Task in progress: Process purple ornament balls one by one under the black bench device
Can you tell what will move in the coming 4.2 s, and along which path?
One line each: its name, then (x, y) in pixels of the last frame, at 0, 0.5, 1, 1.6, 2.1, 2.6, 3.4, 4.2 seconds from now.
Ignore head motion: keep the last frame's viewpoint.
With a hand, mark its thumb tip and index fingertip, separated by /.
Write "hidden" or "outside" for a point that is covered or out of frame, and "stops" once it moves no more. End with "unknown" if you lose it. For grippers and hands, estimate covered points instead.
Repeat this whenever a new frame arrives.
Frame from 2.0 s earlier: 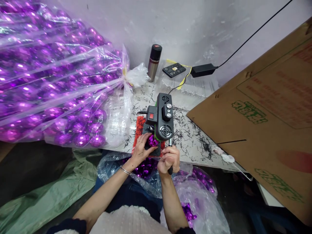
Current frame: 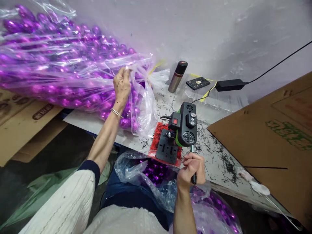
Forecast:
shiny purple ornament ball: hidden hidden (146, 116) (149, 116) (143, 127) (158, 149) (167, 143) (170, 146)
black-handled drill press lever: (194, 174) (194, 175) (192, 173) (192, 173) (192, 173) (195, 175) (203, 174) (205, 174)
left hand: (125, 69)/(130, 75) (125, 102)/(131, 93) (144, 116)/(145, 113) (156, 121)/(152, 115) (139, 118)/(146, 118) (158, 148)/(157, 143) (168, 149)/(165, 137) (171, 153)/(168, 141)
right hand: (194, 160)/(182, 164) (193, 161)/(182, 165) (192, 161)/(181, 165) (193, 161)/(181, 165) (192, 160)/(181, 164) (195, 159)/(183, 165) (202, 154)/(189, 163) (204, 154)/(190, 162)

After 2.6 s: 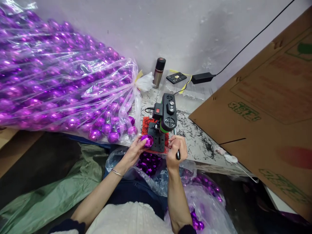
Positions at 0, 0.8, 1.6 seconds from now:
shiny purple ornament ball: (147, 141) (155, 135) (158, 137)
black-handled drill press lever: (178, 153) (183, 150) (184, 150)
left hand: (146, 139)/(146, 136) (156, 140)/(153, 130) (159, 143)/(156, 133)
right hand: (177, 140)/(168, 148) (181, 134)/(172, 144) (182, 134)/(172, 144)

